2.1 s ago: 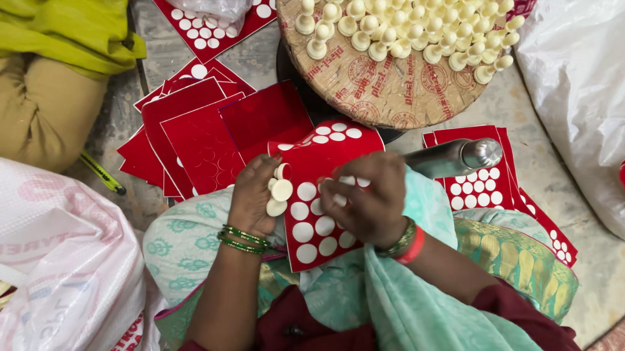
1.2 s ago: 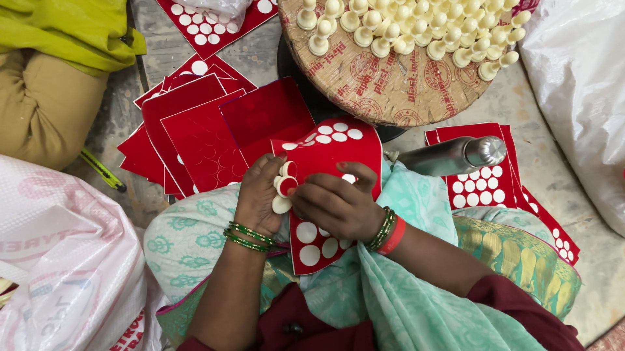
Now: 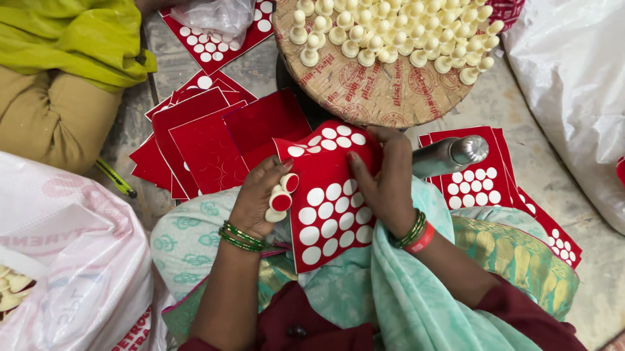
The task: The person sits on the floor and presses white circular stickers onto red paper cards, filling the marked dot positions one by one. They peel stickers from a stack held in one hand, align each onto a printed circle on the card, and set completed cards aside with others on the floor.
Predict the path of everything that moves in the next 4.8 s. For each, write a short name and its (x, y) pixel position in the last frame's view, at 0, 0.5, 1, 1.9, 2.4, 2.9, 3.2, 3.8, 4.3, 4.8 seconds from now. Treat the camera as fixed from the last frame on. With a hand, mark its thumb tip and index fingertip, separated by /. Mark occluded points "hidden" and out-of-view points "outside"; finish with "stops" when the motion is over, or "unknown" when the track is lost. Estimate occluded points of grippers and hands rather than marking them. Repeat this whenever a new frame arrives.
red sticker sheet with white circles: (330, 193) (326, 215) (325, 212) (339, 176) (330, 220) (331, 228) (333, 234) (334, 232) (339, 229) (338, 220)
bunch of cream chess pawns with red pads: (280, 199) (138, 225) (62, 276) (214, 263) (291, 257) (294, 249) (295, 248) (300, 250) stops
left hand: (285, 165)/(289, 167) (112, 187)/(131, 174) (24, 230)/(34, 213) (303, 191)/(304, 192) (317, 217)/(297, 232) (313, 214)/(287, 227) (313, 211)/(288, 227) (316, 210)/(306, 220) (321, 211)/(307, 219) (319, 214)/(301, 224)
right hand: (353, 157)/(373, 133) (351, 166)/(362, 151) (356, 169)/(366, 152) (358, 181)/(387, 149) (334, 221)/(322, 197) (332, 222)/(322, 189) (326, 226)/(318, 201) (329, 216)/(319, 202) (335, 203)/(326, 199) (338, 216)/(332, 194)

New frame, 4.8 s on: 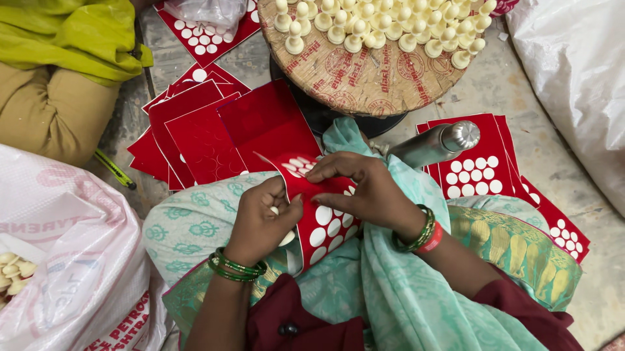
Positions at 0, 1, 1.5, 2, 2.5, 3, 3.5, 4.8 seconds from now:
red sticker sheet with white circles: (320, 207) (324, 204) (319, 192) (323, 175) (323, 173) (320, 167) (312, 179) (337, 143)
bunch of cream chess pawns with red pads: (285, 235) (287, 229) (287, 229) (280, 209) (284, 208) (287, 216) (274, 234) outside
left hand: (302, 201)/(285, 211) (305, 190)/(287, 201) (300, 188)/(301, 188) (286, 175)/(286, 189) (287, 174)/(293, 179) (287, 182)/(291, 181) (287, 180)/(291, 164) (269, 166)/(237, 128)
right hand: (320, 202)/(313, 180) (321, 184)/(321, 180) (330, 165)/(328, 164) (295, 220)/(292, 230) (292, 222)/(287, 222) (294, 235)/(287, 208) (332, 157)/(346, 140) (394, 121)/(391, 118)

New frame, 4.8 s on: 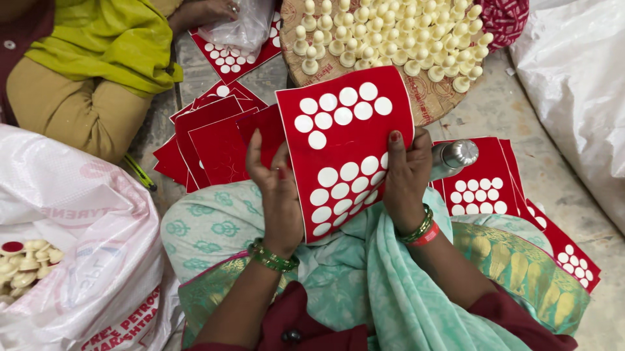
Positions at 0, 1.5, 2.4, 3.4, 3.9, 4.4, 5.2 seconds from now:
red sticker sheet with white circles: (344, 151) (347, 150) (344, 132) (362, 133) (359, 139) (359, 139) (370, 146)
bunch of cream chess pawns: hidden (460, 59) (304, 121) (295, 132) (296, 131) (286, 138) (300, 152)
left hand: (283, 168)/(257, 134) (322, 135)/(328, 131) (311, 141)/(312, 117) (304, 136)/(316, 126) (306, 134)/(316, 131) (311, 129)/(323, 123) (322, 151)/(319, 155)
right hand: (396, 134)/(393, 132) (455, 65)/(465, 52) (327, 120)/(317, 116) (320, 140)/(312, 134) (317, 136)/(326, 125) (315, 149)/(319, 130) (291, 180)/(293, 133)

